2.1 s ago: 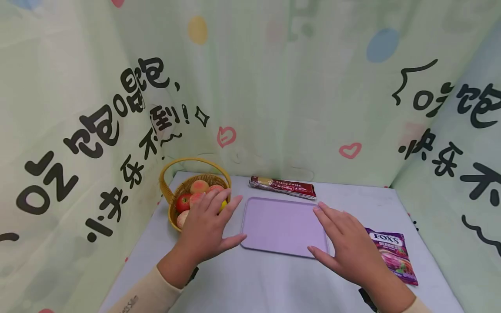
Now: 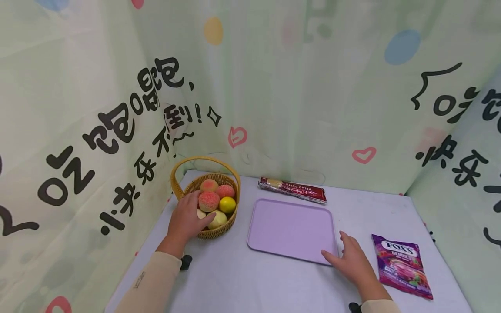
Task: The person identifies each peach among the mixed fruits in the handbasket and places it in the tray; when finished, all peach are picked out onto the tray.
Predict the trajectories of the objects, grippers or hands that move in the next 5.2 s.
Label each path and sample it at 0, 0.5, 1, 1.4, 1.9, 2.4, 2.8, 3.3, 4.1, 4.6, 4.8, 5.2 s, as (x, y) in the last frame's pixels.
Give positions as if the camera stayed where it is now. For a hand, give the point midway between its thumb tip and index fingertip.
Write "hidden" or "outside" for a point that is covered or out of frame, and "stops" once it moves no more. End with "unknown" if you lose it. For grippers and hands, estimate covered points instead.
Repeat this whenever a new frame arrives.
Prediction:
pink peach: (208, 202) (208, 202) (210, 200) (212, 200) (212, 200) (211, 201) (207, 200) (203, 199) (199, 197) (203, 195) (210, 193) (221, 196)
left hand: (216, 201) (218, 195) (221, 195) (223, 198) (225, 200) (223, 199) (218, 197) (214, 195) (211, 194) (217, 192) (224, 191) (235, 194)
right hand: (336, 239) (333, 247) (334, 250) stops

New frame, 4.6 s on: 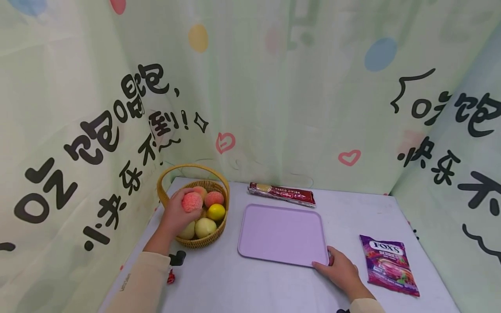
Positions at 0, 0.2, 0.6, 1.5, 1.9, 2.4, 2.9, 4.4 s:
pink peach: (192, 203) (199, 201) (210, 204) (236, 207) (241, 209) (247, 210) (252, 213) (258, 213)
left hand: (206, 198) (213, 198) (225, 200) (251, 203) (255, 205) (260, 206) (265, 210) (270, 209)

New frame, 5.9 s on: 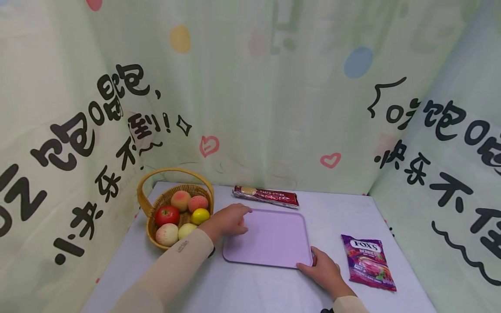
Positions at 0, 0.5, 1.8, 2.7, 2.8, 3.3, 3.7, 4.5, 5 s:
pale cream peach: (168, 235) (168, 235) (168, 235) (168, 235) (168, 235) (170, 233) (171, 233) (171, 231) (170, 223)
left hand: (257, 219) (255, 215) (209, 211) (188, 225) (188, 226) (187, 230) (188, 233) (186, 229) (184, 219)

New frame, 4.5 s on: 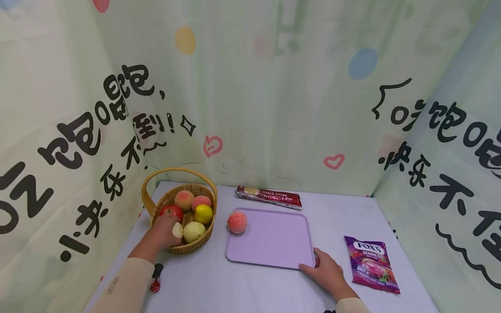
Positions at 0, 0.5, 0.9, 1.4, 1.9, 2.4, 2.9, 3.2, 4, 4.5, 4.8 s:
pale cream peach: (174, 230) (173, 223) (174, 218) (182, 216) (200, 214) (220, 211) (240, 213) (251, 214) (265, 218) (269, 219) (269, 219)
left hand: (188, 229) (187, 219) (187, 213) (197, 211) (214, 209) (233, 207) (253, 209) (264, 211) (277, 215) stops

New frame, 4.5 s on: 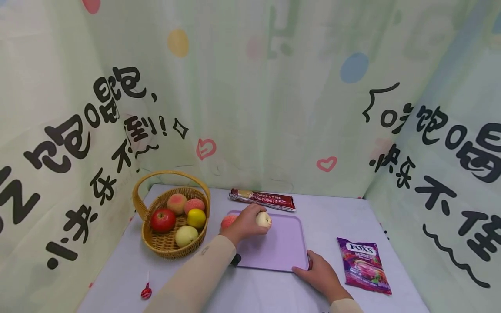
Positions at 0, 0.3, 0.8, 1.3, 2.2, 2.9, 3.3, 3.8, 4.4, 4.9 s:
left hand: (274, 218) (274, 218) (273, 219) (272, 222) (273, 223) (268, 219) (265, 222) (259, 224) (237, 210) (218, 202)

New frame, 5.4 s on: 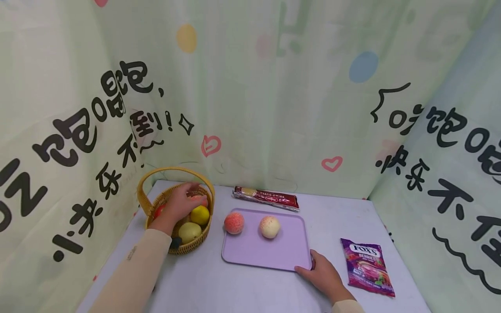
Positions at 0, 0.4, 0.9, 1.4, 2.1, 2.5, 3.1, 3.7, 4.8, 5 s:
left hand: (212, 190) (210, 189) (211, 194) (210, 201) (212, 202) (213, 203) (212, 202) (211, 195) stops

